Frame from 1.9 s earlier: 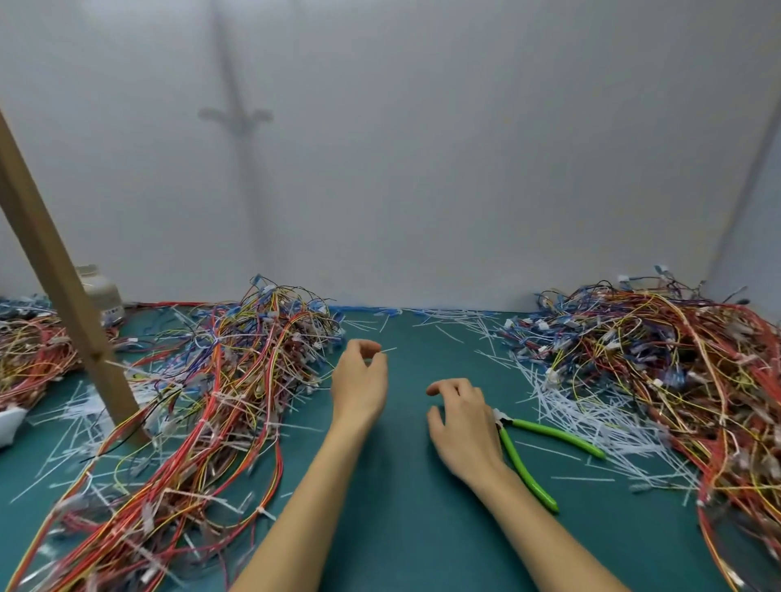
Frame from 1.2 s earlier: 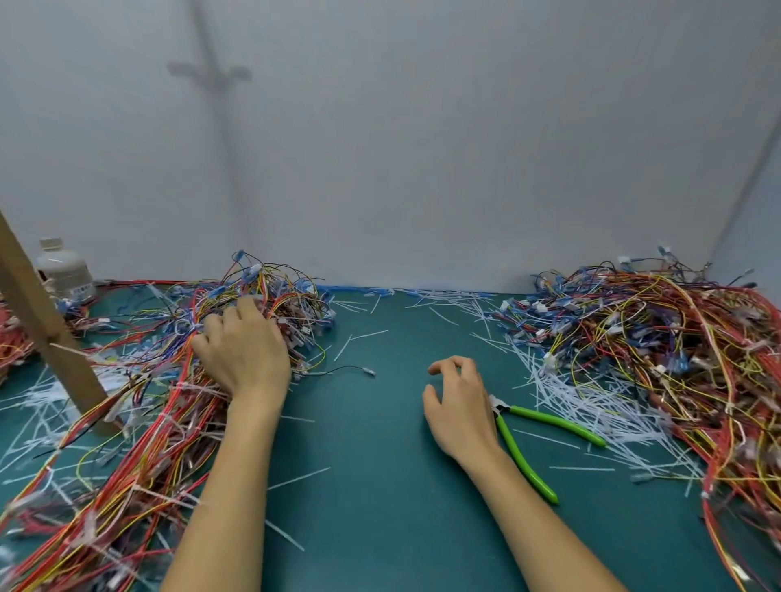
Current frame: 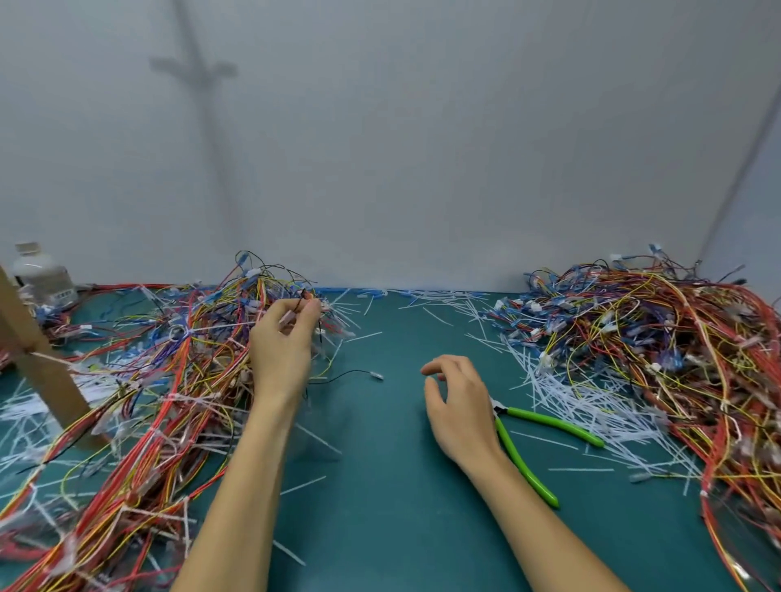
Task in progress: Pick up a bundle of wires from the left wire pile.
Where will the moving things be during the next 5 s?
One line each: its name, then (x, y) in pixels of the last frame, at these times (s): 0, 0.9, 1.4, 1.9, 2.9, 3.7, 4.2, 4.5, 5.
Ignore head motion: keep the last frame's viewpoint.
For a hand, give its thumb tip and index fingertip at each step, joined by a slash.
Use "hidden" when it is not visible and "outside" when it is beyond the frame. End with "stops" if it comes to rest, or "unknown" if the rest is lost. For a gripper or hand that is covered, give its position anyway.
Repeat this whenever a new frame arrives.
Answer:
long red zip-tied wire bundle: hidden (354, 413) (340, 416) (360, 416) (364, 407) (388, 433) (389, 441) (371, 458) (336, 437)
left hand: (314, 298)/(319, 307) (325, 309)/(338, 295) (355, 307)/(377, 298) (283, 298)/(290, 279) (296, 306)/(301, 300) (326, 311)/(308, 303) (280, 270)/(266, 291) (307, 290)/(294, 308) (280, 257)/(290, 255)
right hand: (430, 377)/(421, 373) (356, 345)/(353, 347) (356, 333)/(352, 340) (364, 335)/(357, 335) (387, 326)/(375, 336) (375, 332)/(387, 357) (373, 343)/(378, 374) (351, 349)/(358, 357) (324, 329)/(333, 321)

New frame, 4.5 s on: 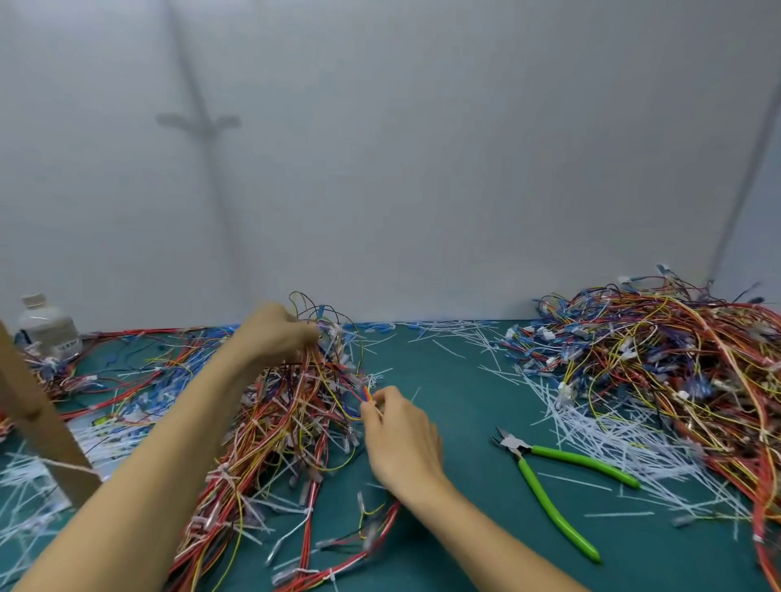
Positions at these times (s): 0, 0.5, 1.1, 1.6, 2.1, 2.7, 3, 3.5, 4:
red and yellow wire bundle with connectors: hidden hidden hidden (211, 382) (263, 381) (262, 361) (247, 318) (322, 314) (365, 334)
long red zip-tied wire bundle: (392, 513) (353, 490) (378, 490) (344, 462) (376, 472) (387, 460) (388, 460) (385, 469) (385, 469)
left hand: (316, 333)/(304, 352) (288, 302)/(298, 299) (304, 338)/(312, 334) (234, 259)/(262, 258) (323, 291)/(311, 310) (279, 265)/(269, 275) (278, 196)/(259, 196) (356, 169)/(346, 176) (377, 280)/(388, 255)
right hand: (364, 393)/(372, 400) (334, 372)/(343, 363) (308, 329)/(307, 312) (350, 336)/(350, 323) (339, 348)/(331, 353) (387, 337)/(379, 338) (381, 339)/(370, 339) (355, 272)/(359, 271) (388, 301)/(393, 301)

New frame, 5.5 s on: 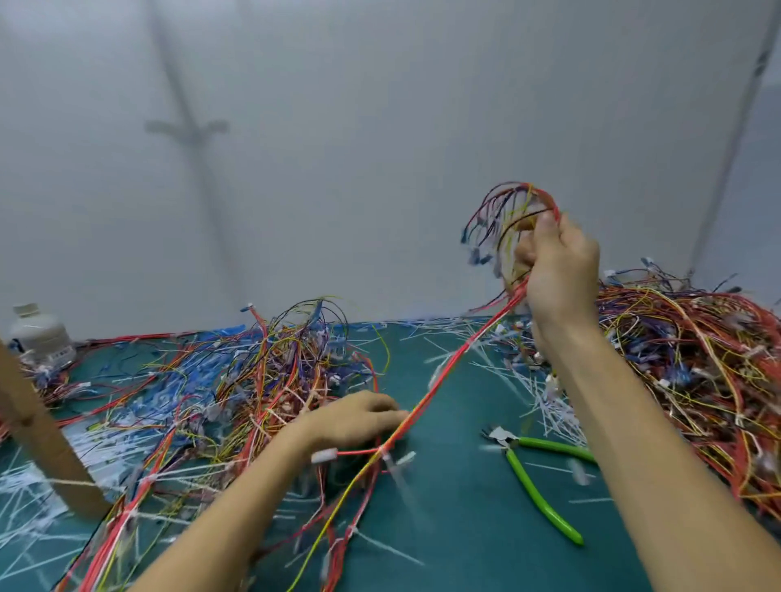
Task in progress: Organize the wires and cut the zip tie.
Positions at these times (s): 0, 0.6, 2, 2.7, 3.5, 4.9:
red and yellow wire bundle with connectors: (494, 320) (499, 348) (427, 405) (460, 398) (438, 387) (469, 393)
long red zip-tied wire bundle: (362, 500) (271, 480) (325, 460) stops
left hand: (407, 414)/(404, 424) (285, 432)/(304, 411) (404, 360)/(395, 342) (421, 342)/(405, 364) (403, 347)/(409, 345) (490, 406)/(481, 370)
right hand: (548, 214)/(535, 235) (480, 259)/(463, 288) (426, 415)/(440, 382) (446, 372)/(471, 361) (433, 412)/(438, 394) (456, 373)/(443, 361)

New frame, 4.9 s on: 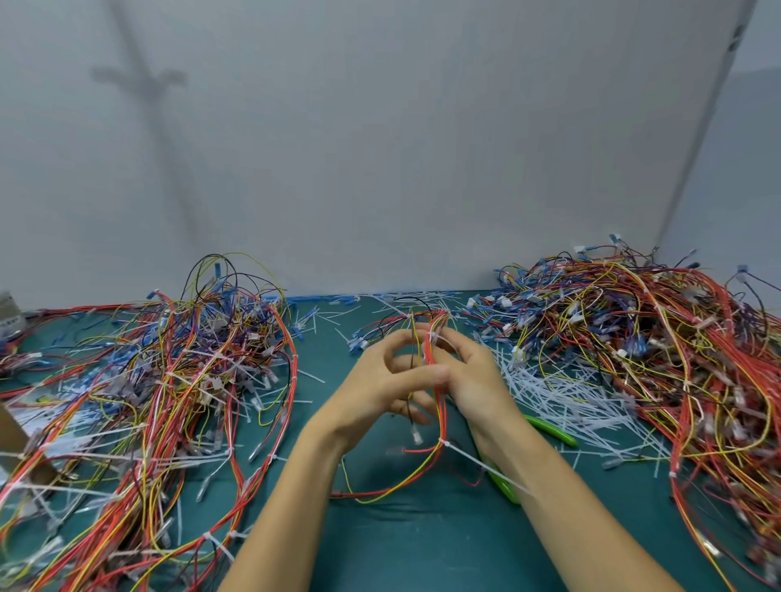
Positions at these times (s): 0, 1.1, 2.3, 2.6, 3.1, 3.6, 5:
red and yellow wire bundle with connectors: (432, 360) (380, 338) (404, 351) (386, 354) (438, 355) (434, 354) (391, 340)
left hand: (450, 372)/(445, 338) (354, 315)/(365, 306) (383, 324)/(399, 336) (404, 336)/(412, 335) (442, 394)/(447, 388) (400, 401)/(436, 376) (404, 327)/(404, 314)
right hand: (421, 342)/(408, 329) (415, 346)/(388, 366) (403, 377)/(394, 362) (397, 374)/(406, 388) (435, 316)/(441, 325) (426, 341)/(424, 331) (473, 366)/(471, 361)

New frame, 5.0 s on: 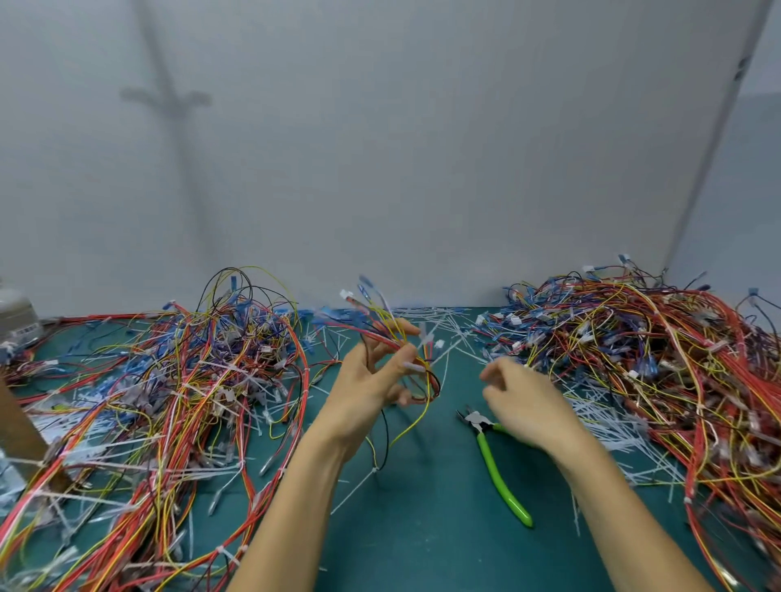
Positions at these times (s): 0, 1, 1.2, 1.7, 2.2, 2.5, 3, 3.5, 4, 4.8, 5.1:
green-handled cutting pliers: (486, 437) (485, 338) (444, 358) (430, 365) (428, 369) (428, 372) (429, 381) (462, 362) (448, 371) (481, 363) (481, 364)
left hand: (418, 345)/(418, 332) (393, 345)/(398, 340) (392, 339)/(401, 338) (396, 337)/(401, 340) (393, 341)/(402, 339) (395, 342)/(404, 341) (397, 346)/(407, 345) (387, 353)/(405, 333) (420, 370)/(418, 327) (434, 378)/(439, 346) (428, 374)/(433, 347)
right hand: (484, 384)/(482, 379) (475, 336)/(468, 322) (437, 355)/(432, 362) (432, 360)/(423, 387) (429, 360)/(429, 394) (429, 361)/(425, 396) (432, 361)/(426, 403) (429, 367)/(438, 367) (419, 375)/(424, 376) (444, 365)/(455, 362) (444, 362)/(454, 358)

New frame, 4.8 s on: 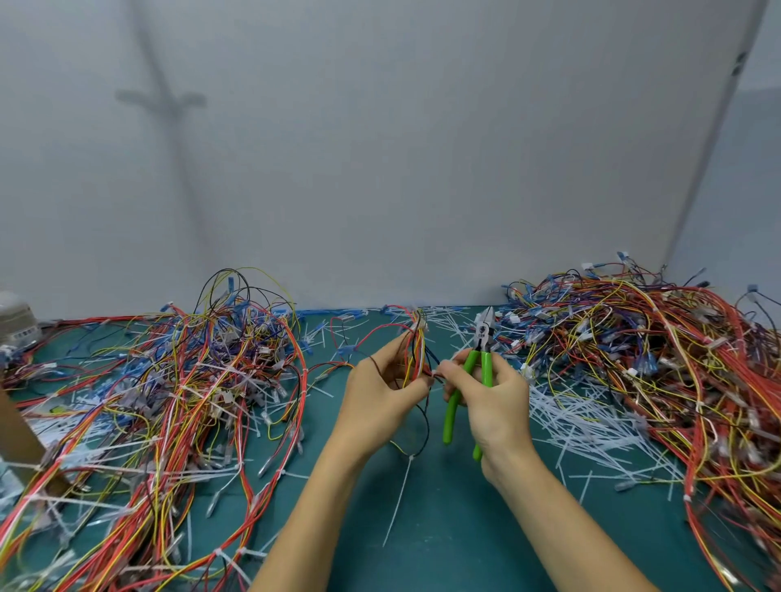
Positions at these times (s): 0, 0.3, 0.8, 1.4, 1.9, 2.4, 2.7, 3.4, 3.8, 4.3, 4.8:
green-handled cutting pliers: (478, 363) (478, 363) (460, 370) (449, 381) (448, 380) (444, 380) (446, 379) (449, 383) (453, 364) (445, 371) (446, 365)
red and yellow wire bundle with connectors: (412, 356) (412, 355) (384, 342) (383, 342) (383, 340) (383, 339) (384, 339) (390, 342) (383, 355) (404, 362) (400, 364)
left hand: (432, 378)/(436, 346) (426, 374)/(430, 347) (396, 347)/(396, 336) (397, 349)/(396, 333) (394, 348)/(393, 331) (392, 348)/(391, 329) (395, 350)/(393, 329) (403, 354)/(401, 335) (382, 339)/(384, 331) (406, 363)/(391, 345) (421, 358)/(423, 362)
right hand: (442, 365)/(453, 362) (442, 362)/(451, 358) (435, 362)/(439, 364) (431, 378)/(443, 388) (428, 374)/(443, 384) (426, 374)/(439, 384) (427, 373)/(438, 378) (428, 375)/(441, 389) (439, 352)/(442, 383) (423, 361)/(417, 368) (424, 358)/(417, 342)

